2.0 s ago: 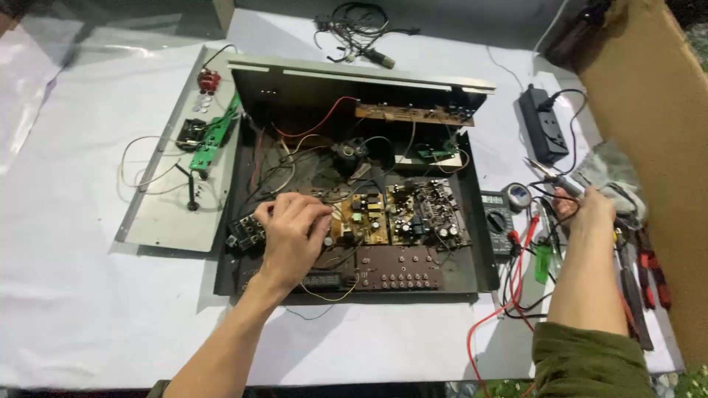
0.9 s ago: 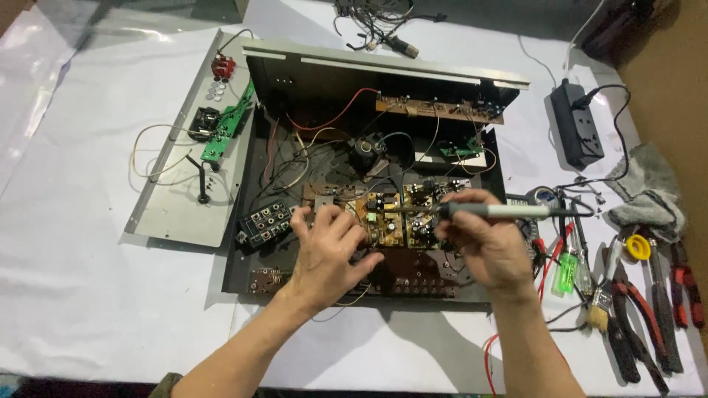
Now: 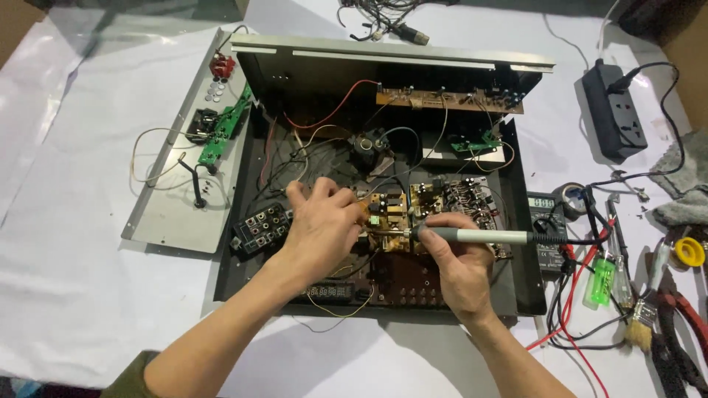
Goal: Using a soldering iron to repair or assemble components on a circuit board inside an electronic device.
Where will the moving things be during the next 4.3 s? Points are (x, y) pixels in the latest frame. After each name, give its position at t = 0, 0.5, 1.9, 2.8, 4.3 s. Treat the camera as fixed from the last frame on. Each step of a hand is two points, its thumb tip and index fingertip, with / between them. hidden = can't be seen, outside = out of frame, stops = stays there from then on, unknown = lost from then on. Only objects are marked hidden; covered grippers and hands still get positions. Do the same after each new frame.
white and grey soldering iron: (454, 235) (449, 235) (440, 241) (441, 242) (438, 247)
left hand: (356, 227)/(356, 223) (356, 229)/(354, 222) (349, 226)/(352, 224) (339, 220)/(349, 229) (339, 220)/(349, 226)
right hand: (422, 229)/(425, 226) (419, 230)/(423, 226) (412, 235)/(416, 229) (413, 241)/(416, 231) (410, 247)/(413, 234)

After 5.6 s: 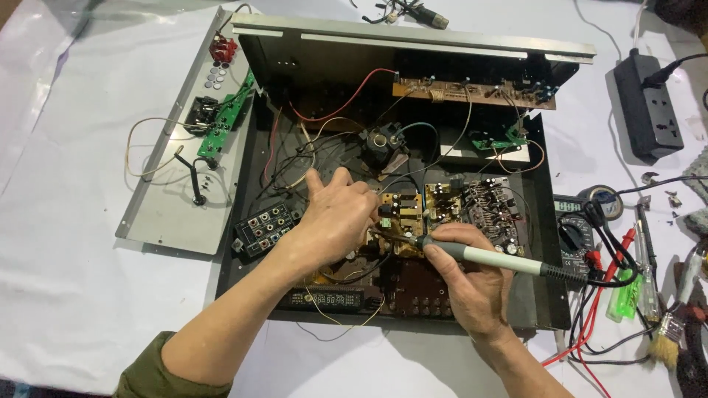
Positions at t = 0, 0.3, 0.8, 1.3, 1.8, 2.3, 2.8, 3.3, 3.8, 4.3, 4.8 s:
left hand: (357, 217)/(366, 221) (358, 219)/(367, 222) (358, 214)/(368, 222) (359, 215)/(368, 220) (349, 218)/(365, 224) (335, 216)/(354, 217) stops

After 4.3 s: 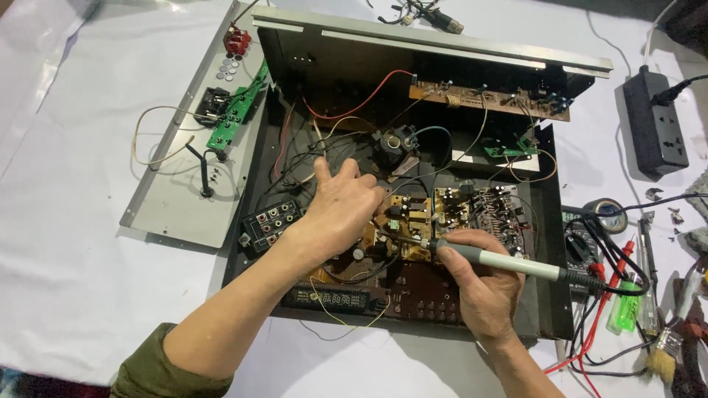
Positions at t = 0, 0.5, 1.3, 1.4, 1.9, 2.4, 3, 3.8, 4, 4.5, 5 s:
left hand: (340, 212)/(363, 218) (343, 213)/(363, 220) (354, 213)/(367, 219) (349, 213)/(365, 217) (352, 217)/(366, 217) (341, 210)/(360, 219) (341, 212)/(361, 220) (352, 212)/(367, 219) (356, 221)/(366, 220) (347, 214)/(365, 218) (337, 214)/(361, 218)

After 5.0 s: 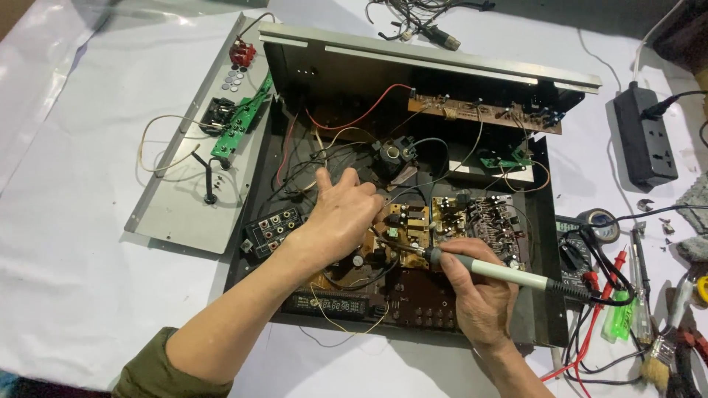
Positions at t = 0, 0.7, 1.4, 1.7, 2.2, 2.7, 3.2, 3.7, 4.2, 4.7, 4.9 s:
left hand: (338, 222)/(362, 226) (348, 221)/(364, 225) (354, 223)/(368, 225) (347, 220)/(364, 226) (346, 222)/(363, 227) (346, 224)/(365, 225) (351, 224)/(364, 224) (349, 222)/(365, 224) (343, 221)/(364, 223) (351, 224)/(365, 222) (346, 219)/(363, 223)

